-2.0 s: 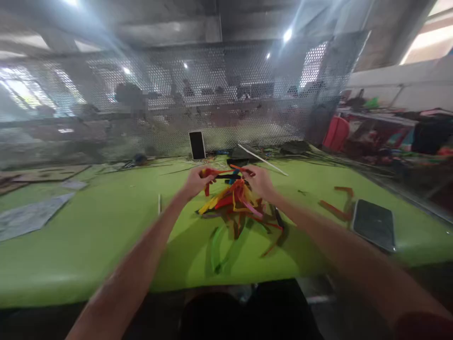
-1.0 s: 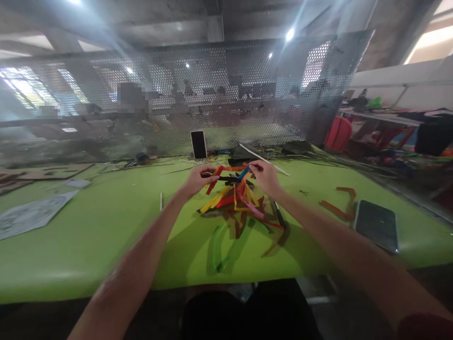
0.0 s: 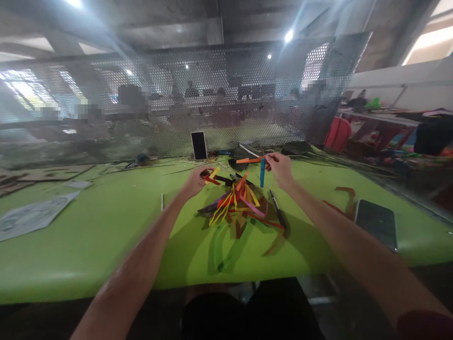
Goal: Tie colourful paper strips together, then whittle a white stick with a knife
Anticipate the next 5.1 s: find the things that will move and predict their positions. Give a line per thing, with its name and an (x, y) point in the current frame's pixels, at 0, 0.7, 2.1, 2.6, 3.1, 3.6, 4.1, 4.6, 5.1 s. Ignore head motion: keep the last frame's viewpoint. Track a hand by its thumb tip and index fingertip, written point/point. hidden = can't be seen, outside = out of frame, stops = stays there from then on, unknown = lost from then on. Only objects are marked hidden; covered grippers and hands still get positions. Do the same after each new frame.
blue paper strip: (263, 172) (240, 171) (223, 170) (215, 166) (212, 165) (197, 162) (194, 167) (193, 230) (193, 230)
left hand: (211, 180)/(215, 171) (214, 177)/(215, 178) (228, 178)/(225, 176) (221, 169)/(219, 169) (216, 169)/(216, 158) (194, 158)/(192, 156) (195, 160)/(193, 162) (211, 170)/(206, 186) (208, 194)/(208, 191)
right hand: (265, 155)/(264, 158) (254, 162)/(252, 160) (242, 171)/(241, 170) (241, 178)/(239, 181) (241, 185)/(237, 186) (241, 186)/(237, 189) (241, 179)/(237, 179) (251, 180)/(243, 183) (249, 179)/(242, 183)

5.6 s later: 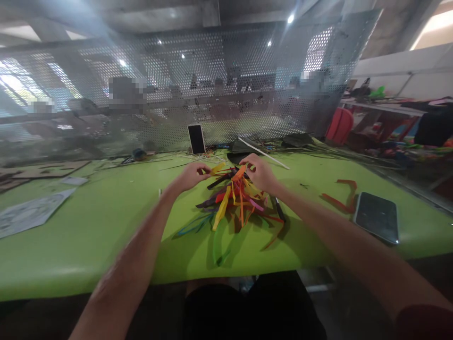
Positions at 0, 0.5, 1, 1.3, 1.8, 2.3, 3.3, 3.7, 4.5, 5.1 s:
left hand: (212, 175)/(212, 175) (205, 177)/(206, 172) (219, 184)/(222, 182) (209, 182)/(216, 172) (220, 183)/(224, 182) (232, 180)/(231, 174) (220, 167)/(218, 174) (221, 172)/(219, 178) (232, 179)/(235, 176) (237, 181)/(238, 180)
right hand: (248, 168)/(239, 167) (237, 175)/(232, 172) (241, 175)/(243, 179) (254, 171)/(249, 171) (254, 177)/(250, 174) (244, 164)/(246, 162) (254, 178)/(244, 174) (250, 194)/(249, 197) (242, 163)/(244, 162) (238, 168)/(241, 171)

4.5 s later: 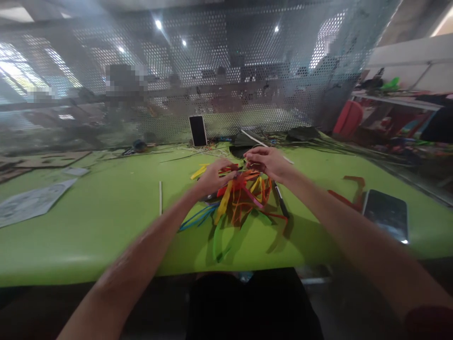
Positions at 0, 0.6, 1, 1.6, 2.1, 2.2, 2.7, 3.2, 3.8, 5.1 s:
left hand: (235, 173)/(237, 170) (240, 175)/(241, 174) (234, 170)/(235, 170) (233, 169)/(232, 171) (231, 174)/(231, 175) (232, 174)/(230, 175) (230, 172)/(227, 175) (233, 170)/(234, 171) (233, 171)/(230, 171) (232, 172)/(230, 174)
right hand: (246, 156)/(248, 155) (242, 161)/(245, 165) (238, 166)/(240, 166) (234, 172)/(236, 175) (236, 168)/(237, 171) (235, 168)/(237, 171) (234, 173)/(234, 175) (237, 166)/(237, 170) (238, 167)/(237, 169) (240, 169)/(237, 172)

